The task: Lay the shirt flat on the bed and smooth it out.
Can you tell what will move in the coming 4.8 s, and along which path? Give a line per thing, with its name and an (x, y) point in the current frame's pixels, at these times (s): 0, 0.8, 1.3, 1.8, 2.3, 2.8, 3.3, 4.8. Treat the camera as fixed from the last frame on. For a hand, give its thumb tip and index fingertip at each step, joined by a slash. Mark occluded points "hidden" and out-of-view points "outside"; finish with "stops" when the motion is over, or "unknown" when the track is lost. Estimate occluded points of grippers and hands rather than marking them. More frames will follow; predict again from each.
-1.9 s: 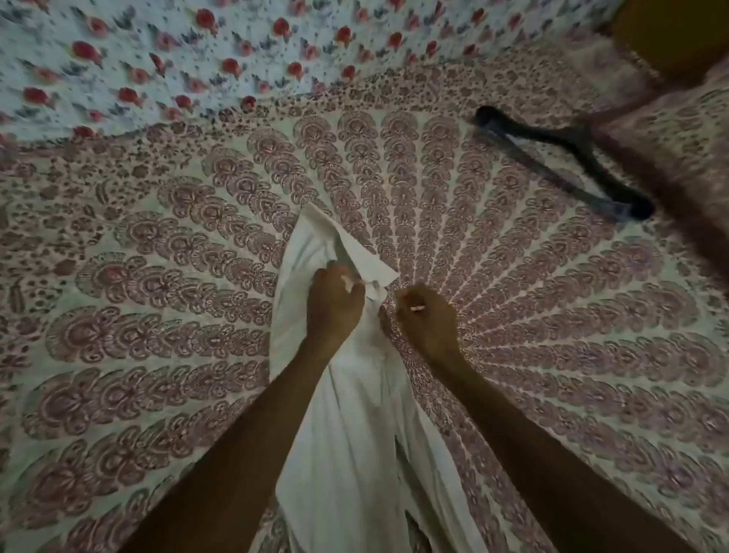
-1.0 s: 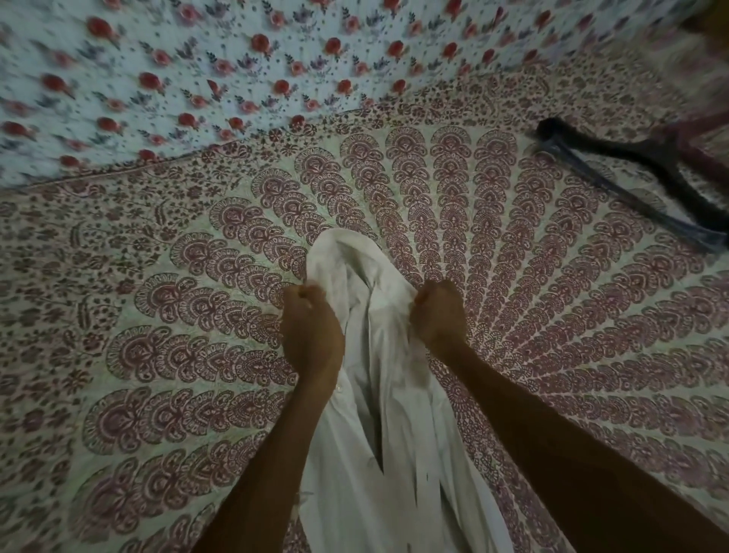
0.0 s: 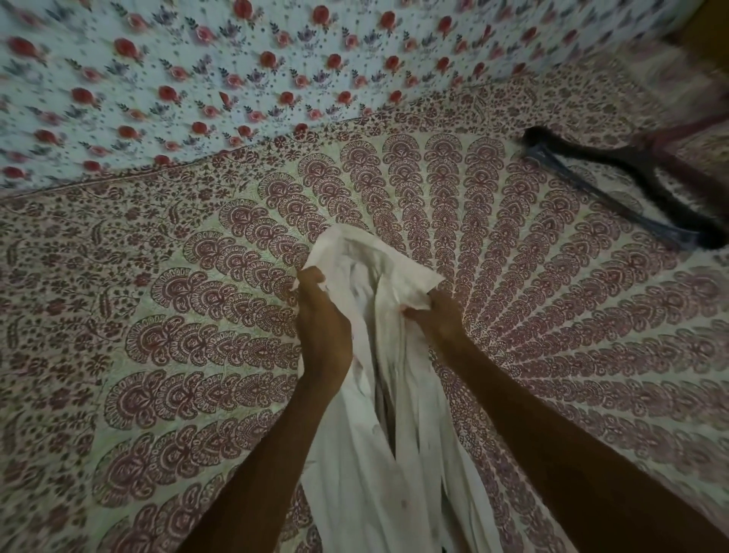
white button-up shirt: (385, 422) (386, 443) (386, 433) (433, 460) hidden hidden hidden hidden
left hand: (317, 301)/(321, 276) (315, 340)/(318, 327) (336, 330)/(326, 328) (335, 244)/(315, 250) unknown
right hand: (404, 306)/(413, 301) (426, 325)/(412, 319) (418, 312)/(407, 303) (532, 235)/(522, 273) unknown

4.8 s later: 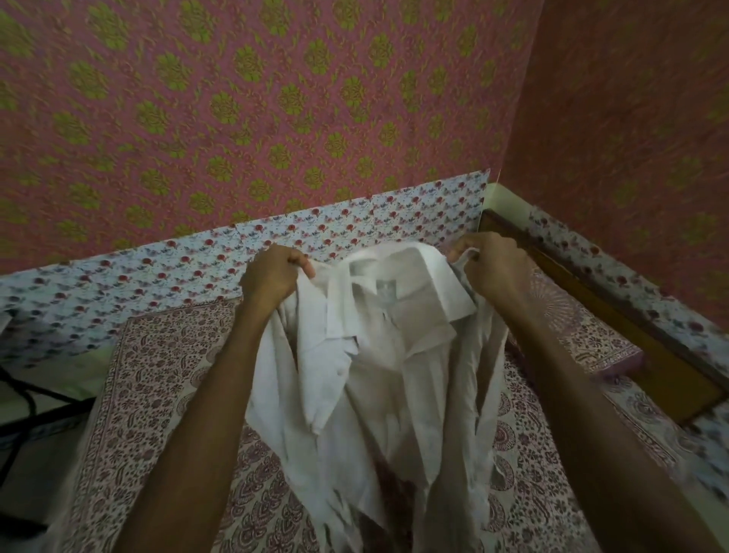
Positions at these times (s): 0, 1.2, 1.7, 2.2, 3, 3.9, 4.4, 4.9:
white button-up shirt: (378, 399) (361, 422) (358, 396) (355, 377) (370, 397) (374, 389) (376, 377) (368, 380)
left hand: (281, 263)/(310, 275) (317, 311)/(328, 323) (315, 332)/(329, 330) (309, 323)/(311, 317) (365, 349)/(361, 342) (379, 340)/(361, 347) (378, 327)/(361, 324) (362, 321)/(359, 318)
right hand: (476, 255)/(454, 258) (421, 316)/(431, 330) (393, 322)/(387, 325) (384, 308)/(382, 304) (405, 360)/(408, 354) (418, 330)/(422, 332) (413, 312)/(421, 322) (410, 312)/(411, 313)

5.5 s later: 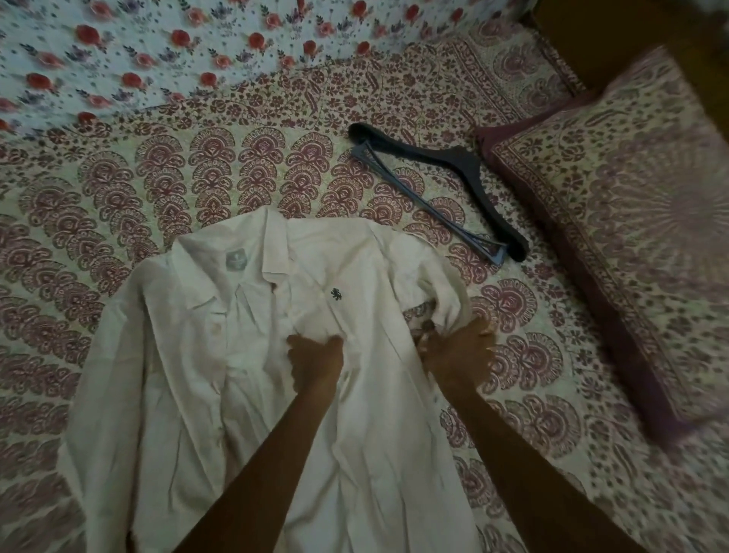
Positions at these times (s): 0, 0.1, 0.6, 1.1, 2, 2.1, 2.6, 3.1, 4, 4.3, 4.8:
white button-up shirt: (268, 405) (268, 406) (265, 433) (277, 449) (301, 471) (305, 469) (315, 488) (306, 512) (251, 410) (223, 387) (220, 383)
left hand: (336, 335)/(295, 342) (316, 338)/(296, 341) (332, 354)/(283, 351) (355, 401)/(290, 408) (382, 527)/(373, 499) (379, 525)/(370, 501) outside (252, 496)/(263, 491) (21, 329)/(22, 318) (63, 353)/(46, 356) outside/(6, 314)
right hand: (432, 332)/(479, 324) (442, 335)/(459, 345) (523, 345)/(533, 300) (454, 438)/(431, 436) outside outside outside (384, 516)/(379, 514) (121, 336)/(137, 313) (111, 343)/(110, 343) (84, 348)/(104, 323)

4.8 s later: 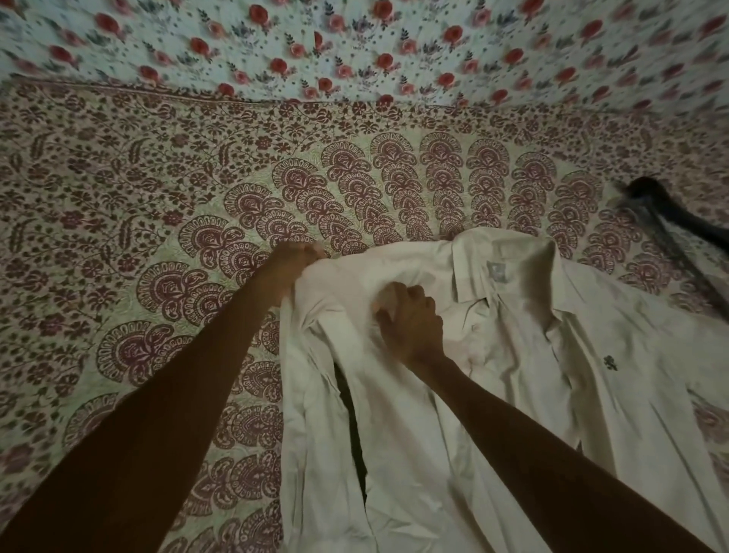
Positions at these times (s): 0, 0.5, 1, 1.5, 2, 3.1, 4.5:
white button-up shirt: (518, 393) (513, 433) (511, 458) (528, 461) (491, 430) (502, 392) (504, 404)
left hand: (317, 250)/(324, 255) (303, 373)/(288, 382) (187, 337)/(164, 325) (291, 417)/(301, 399) (441, 314)/(463, 300) (457, 203)/(452, 192) (564, 326)/(563, 280)
right hand: (379, 309)/(392, 291) (361, 354)/(356, 354) (342, 372)/(345, 368) (373, 390)/(369, 392) (525, 334)/(522, 315) (585, 235)/(573, 225) (664, 308)/(676, 293)

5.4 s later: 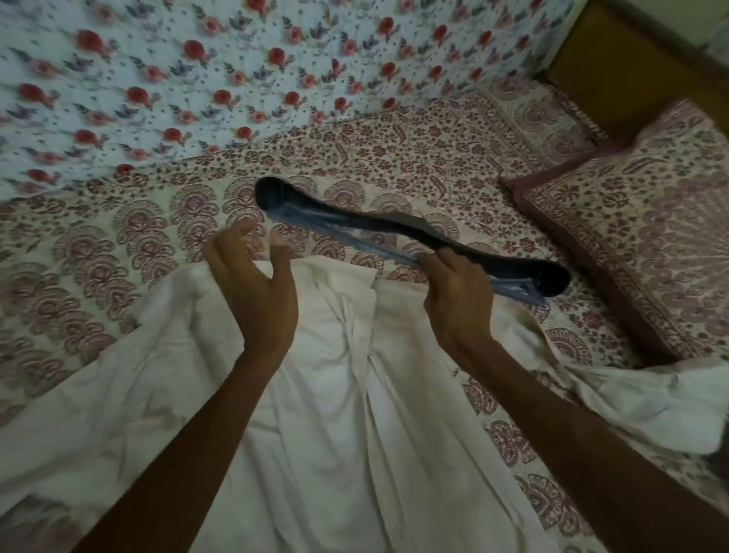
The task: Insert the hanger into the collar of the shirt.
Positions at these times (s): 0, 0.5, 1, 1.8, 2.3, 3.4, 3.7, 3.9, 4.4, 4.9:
white button-up shirt: (330, 433) (330, 433) (330, 433) (328, 463) (309, 475) (301, 459) (321, 460) (315, 459) (315, 473) (307, 476)
black clothes hanger: (410, 239) (306, 301) (275, 301) (288, 270) (260, 312) (208, 302) (216, 299) (219, 297) (253, 290) (252, 288)
left hand: (274, 236)/(256, 224) (231, 317)/(212, 339) (189, 339)/(180, 341) (166, 361)/(149, 366) (139, 313)/(142, 320) (211, 346)/(206, 329) (255, 354)/(260, 344) (255, 355)/(265, 344) (298, 344)/(308, 334) (294, 351)/(290, 338)
right hand: (439, 273)/(423, 264) (347, 367)/(325, 355) (259, 302)/(288, 257) (262, 241)/(292, 230) (241, 291)/(269, 292) (286, 284)/(281, 282) (349, 321)/(375, 307) (359, 300)/(366, 306) (342, 280)/(342, 283) (287, 286)/(280, 288)

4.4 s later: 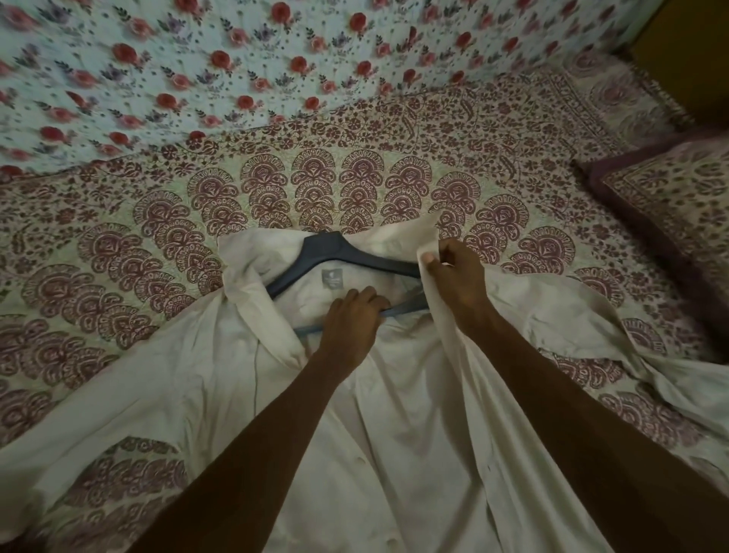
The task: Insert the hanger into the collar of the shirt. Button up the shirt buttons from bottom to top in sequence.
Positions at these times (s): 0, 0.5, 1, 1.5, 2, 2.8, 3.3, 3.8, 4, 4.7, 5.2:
white button-up shirt: (376, 439) (372, 441) (363, 439) (356, 441) (364, 453) (387, 471) (399, 501) (399, 513) (376, 528) (366, 532) (387, 526)
left hand: (377, 315)/(386, 305) (372, 321)/(368, 308) (318, 317)/(300, 293) (319, 313)/(309, 292) (349, 372)/(341, 386) outside/(387, 537) outside outside outside outside outside
right hand: (429, 254)/(428, 257) (377, 256)/(372, 257) (358, 276)/(363, 279) (360, 293)/(354, 291) (380, 366)/(385, 368) outside/(492, 552) outside outside outside outside outside

